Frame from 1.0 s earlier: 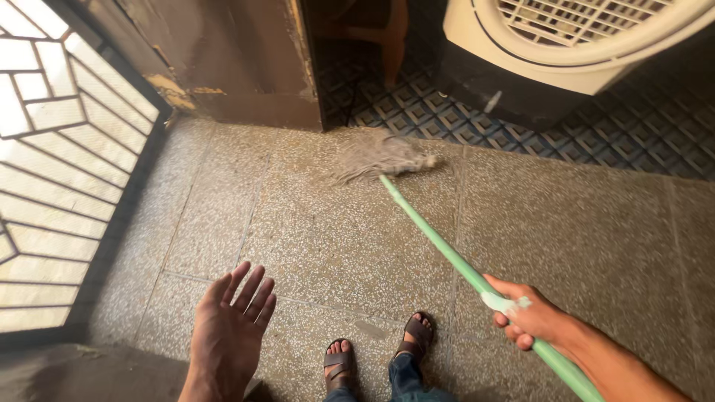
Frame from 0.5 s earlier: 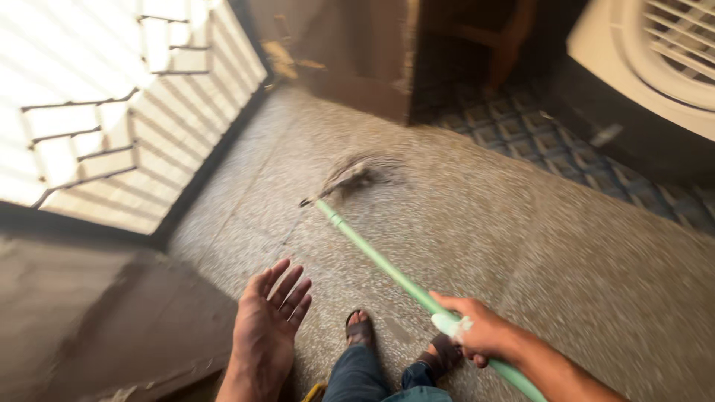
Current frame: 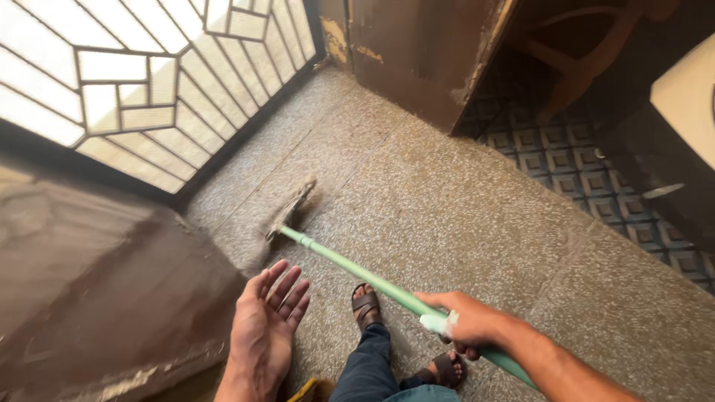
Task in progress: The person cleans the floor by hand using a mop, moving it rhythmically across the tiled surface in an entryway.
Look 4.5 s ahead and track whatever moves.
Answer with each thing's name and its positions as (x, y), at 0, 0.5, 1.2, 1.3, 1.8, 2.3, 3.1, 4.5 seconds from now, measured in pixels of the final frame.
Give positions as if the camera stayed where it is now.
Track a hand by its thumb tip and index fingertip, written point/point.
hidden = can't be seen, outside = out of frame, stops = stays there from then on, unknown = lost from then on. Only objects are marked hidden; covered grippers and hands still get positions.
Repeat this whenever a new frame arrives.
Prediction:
string mop with green handle: (351, 267) (444, 191) (313, 204) (317, 192) (360, 70) (354, 71) (331, 45) (363, 23)
left hand: (263, 273)/(285, 264) (285, 194)/(307, 194) (236, 203)/(258, 197) (234, 195)/(255, 190) (264, 115)/(279, 116) (243, 57)/(261, 61) (210, 15)/(230, 25) (236, 2)/(253, 13)
right hand: (428, 324)/(414, 293) (491, 254)/(482, 234) (391, 234)/(376, 217) (393, 215)/(377, 202) (423, 95)/(409, 88) (406, 90)/(397, 92) (391, 67)/(381, 64) (427, 36)/(414, 33)

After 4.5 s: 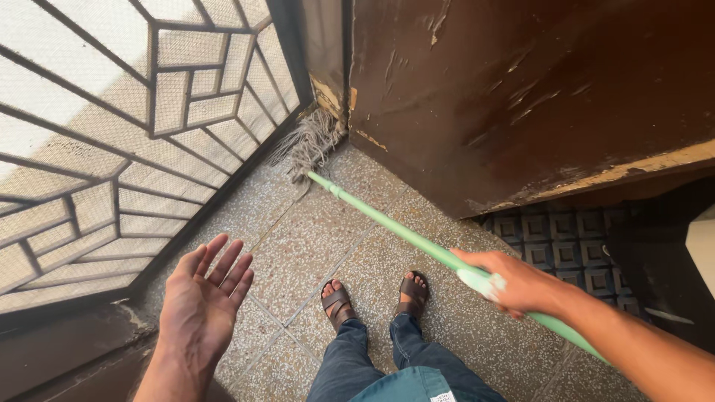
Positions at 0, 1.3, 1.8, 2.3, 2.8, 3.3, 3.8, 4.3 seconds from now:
string mop with green handle: (381, 219) (370, 224) (352, 268) (321, 323) (392, 231) (316, 310) outside (258, 349)
left hand: (199, 251)/(225, 239) (187, 274)/(214, 258) (196, 307)/(221, 288) (181, 372)/(204, 344) (227, 384)/(245, 355) outside outside outside
right hand: (472, 283)/(449, 248) (457, 286)/(441, 255) (442, 320)/(422, 294) (419, 339)/(394, 322) (478, 274)/(464, 243) (404, 345)/(387, 308) outside/(305, 373) (348, 352)/(332, 317)

